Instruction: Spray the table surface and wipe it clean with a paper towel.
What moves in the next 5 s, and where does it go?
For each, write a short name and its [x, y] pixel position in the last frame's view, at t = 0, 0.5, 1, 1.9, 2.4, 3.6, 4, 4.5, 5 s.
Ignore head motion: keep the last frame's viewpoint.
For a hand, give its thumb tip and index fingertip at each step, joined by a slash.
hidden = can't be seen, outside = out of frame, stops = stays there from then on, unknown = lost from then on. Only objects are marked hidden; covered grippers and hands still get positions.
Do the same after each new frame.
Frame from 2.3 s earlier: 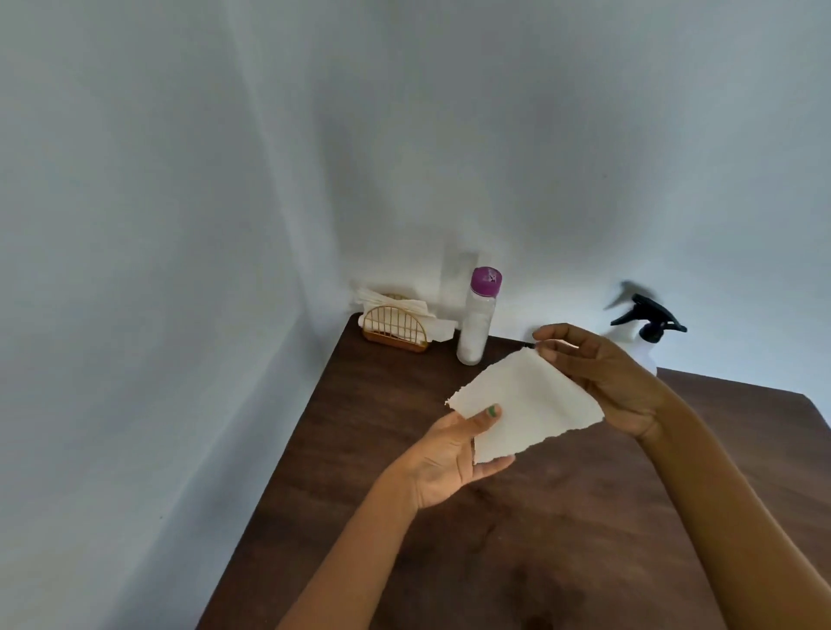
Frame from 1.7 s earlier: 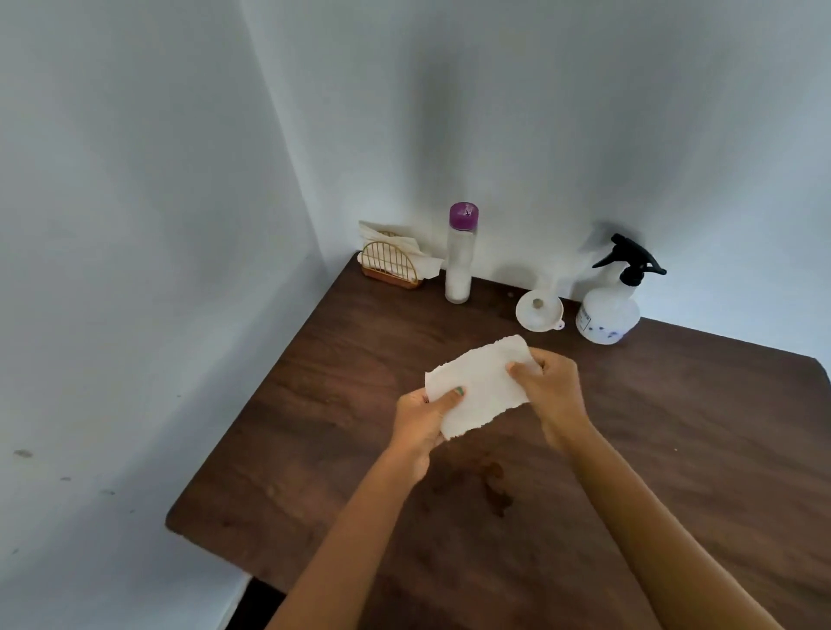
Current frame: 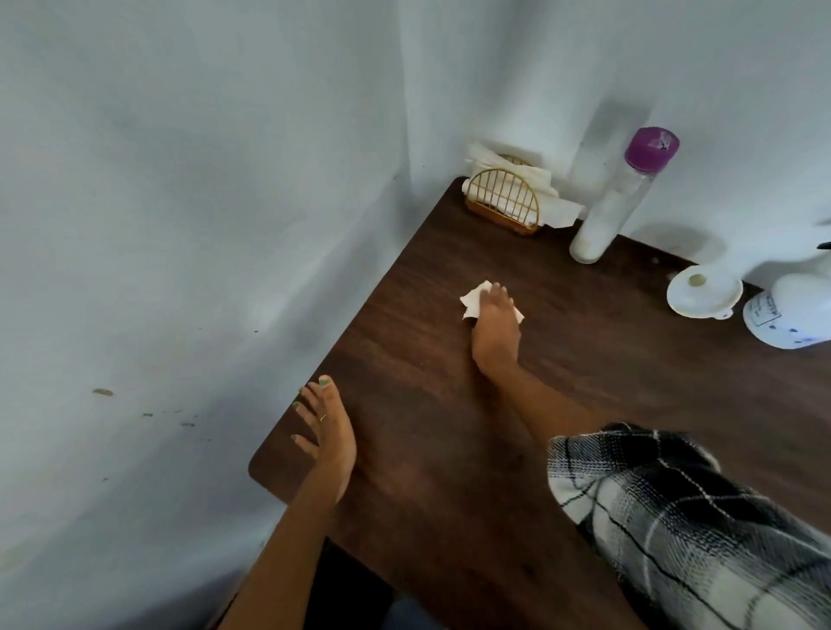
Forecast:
white paper towel sheet: [486, 303] [415, 356] [388, 407] [399, 500] [678, 371] [505, 544] [577, 508] [575, 478] [568, 455]
left hand: [326, 381]/[312, 379] [295, 416]/[311, 390] [298, 404]/[315, 369] [288, 428]/[299, 387] [376, 416]/[357, 394] [422, 418]/[401, 396] [516, 424]/[535, 433] [552, 461]/[549, 456] [578, 474]/[605, 494]
right hand: [488, 318]/[491, 283] [417, 360]/[403, 334] [403, 406]/[393, 384] [406, 511]/[390, 498] [685, 399]/[685, 358] [518, 585]/[499, 540] [589, 528]/[560, 496] [592, 492]/[583, 467] [586, 490]/[576, 451]

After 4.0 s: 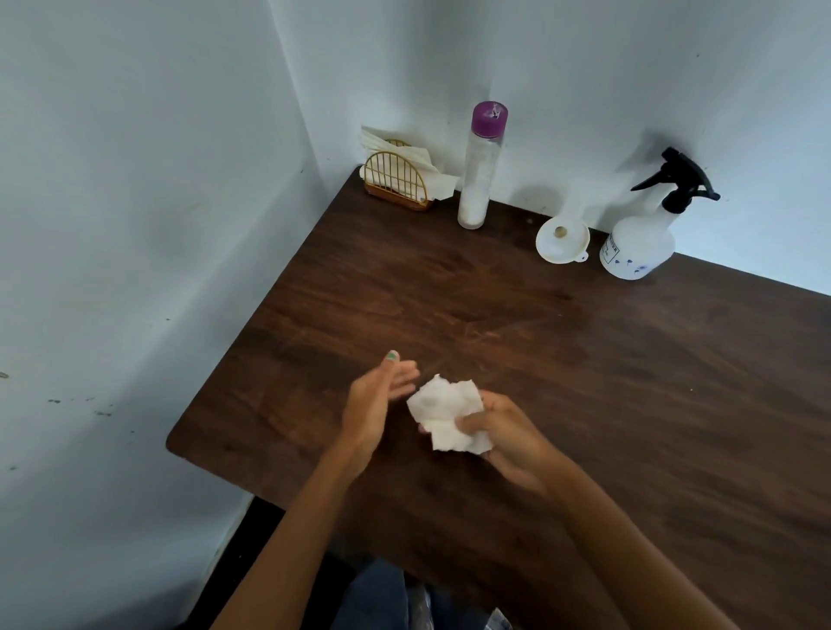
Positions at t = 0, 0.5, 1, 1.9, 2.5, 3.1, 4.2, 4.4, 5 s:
white paper towel sheet: [448, 413] [449, 392] [439, 373] [472, 270] [327, 392] [372, 474] [542, 353] [564, 347] [615, 349]
left hand: [396, 354]/[416, 362] [429, 381]/[429, 379] [449, 386]/[467, 397] [245, 360]/[228, 368] [229, 367]/[222, 371] [335, 398]/[312, 394] [364, 423]/[339, 419] [367, 424]/[340, 422] [367, 430]/[342, 423]
right hand: [459, 428]/[433, 406] [457, 397]/[458, 384] [455, 398]/[448, 370] [493, 271]/[487, 265] [340, 389]/[342, 397] [388, 469]/[379, 464] [557, 369]/[550, 349] [561, 375]/[561, 372] [625, 373]/[616, 365]

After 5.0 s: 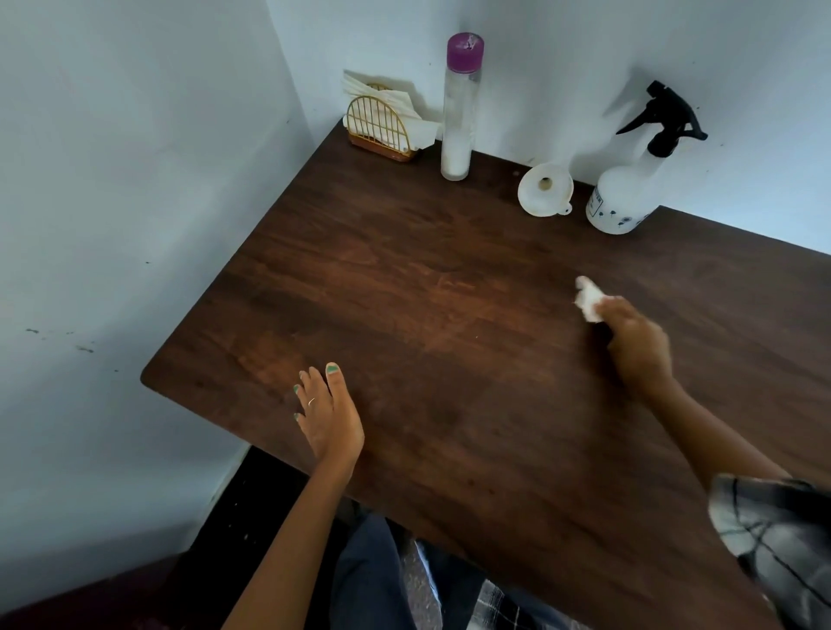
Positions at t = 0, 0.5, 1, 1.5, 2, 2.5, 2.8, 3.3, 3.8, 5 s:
white paper towel sheet: [590, 300] [413, 484] [540, 357] [428, 416] [419, 400] [484, 255] [362, 272] [504, 293] hidden outside
left hand: [329, 369]/[310, 364] [332, 371]/[311, 368] [341, 373]/[319, 370] [424, 383]/[439, 381] [408, 377]/[407, 353] [343, 350]/[305, 334] [282, 368]/[266, 361] [279, 386]/[261, 366] [303, 365]/[271, 363] outside
right hand: [597, 325]/[590, 318] [440, 494]/[426, 479] [546, 383]/[534, 371] [430, 414]/[416, 418] [417, 380]/[409, 367] [501, 275]/[487, 253] [380, 284]/[373, 275] [522, 308]/[508, 279] [364, 516]/[342, 517] outside

